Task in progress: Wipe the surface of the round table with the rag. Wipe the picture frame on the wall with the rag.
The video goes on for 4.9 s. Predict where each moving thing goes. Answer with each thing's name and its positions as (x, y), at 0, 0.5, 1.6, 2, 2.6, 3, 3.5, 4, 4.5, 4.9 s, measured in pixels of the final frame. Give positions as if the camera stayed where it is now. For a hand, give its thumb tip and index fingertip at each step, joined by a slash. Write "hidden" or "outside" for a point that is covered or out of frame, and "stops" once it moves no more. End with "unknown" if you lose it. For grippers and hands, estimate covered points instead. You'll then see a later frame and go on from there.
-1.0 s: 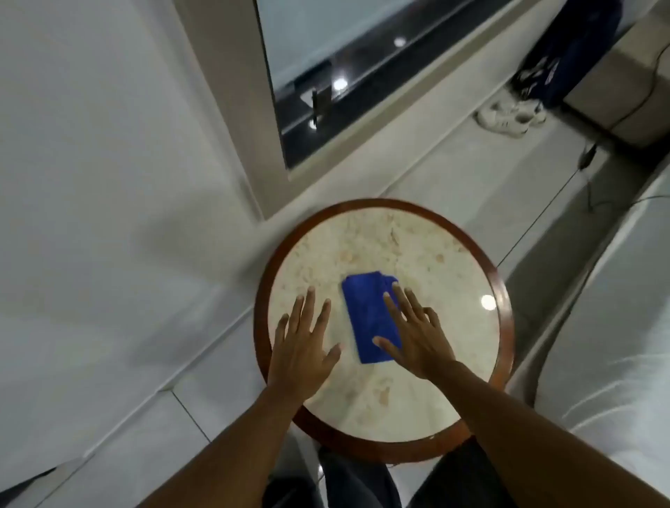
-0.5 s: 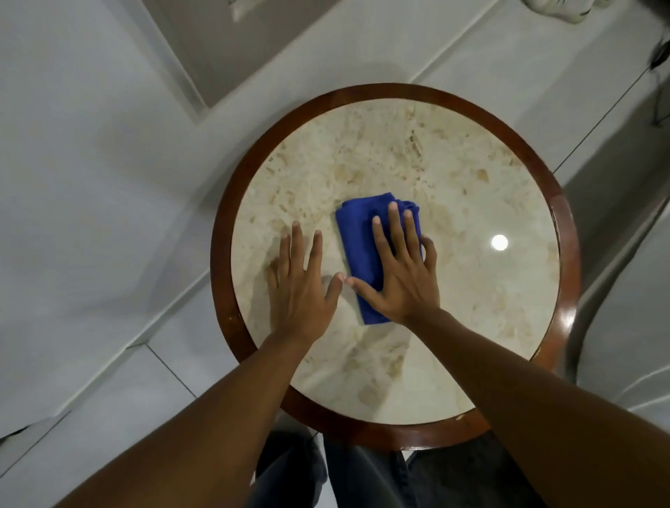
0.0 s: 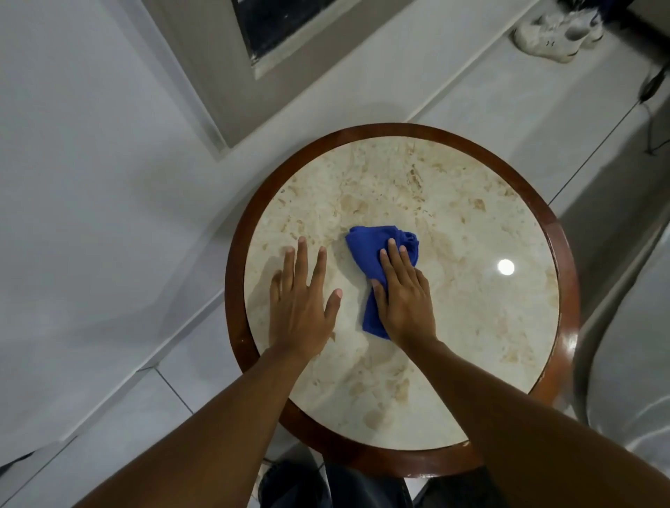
blue rag: (383, 277) (355, 205) hidden hidden hidden hidden hidden hidden hidden hidden
left hand: (338, 287)/(316, 245) (274, 155)/(233, 12) unknown
right hand: (376, 276)/(385, 247) (390, 162)/(341, 187) unknown

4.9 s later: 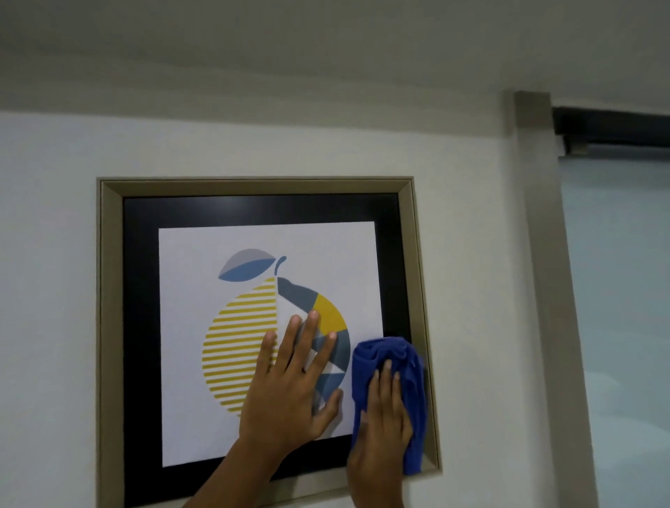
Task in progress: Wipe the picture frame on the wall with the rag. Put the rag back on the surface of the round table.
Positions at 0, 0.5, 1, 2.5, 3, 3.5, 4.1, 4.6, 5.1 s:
blue rag: (388, 400) (400, 312) (396, 347) (409, 403) (389, 245) (402, 359) (429, 428) outside hidden
left hand: (338, 388)/(327, 330) (339, 387)/(326, 330) (338, 387)/(327, 330) (339, 391)/(326, 334) (341, 394)/(327, 338) (335, 391)/(329, 334) (386, 455)/(373, 382) outside unknown
right hand: (347, 424)/(389, 357) (379, 330)/(393, 280) (380, 367)/(395, 327) (393, 412)/(393, 369) (366, 243)/(379, 207) (370, 365)/(397, 326) (421, 453)/(423, 406) outside unknown

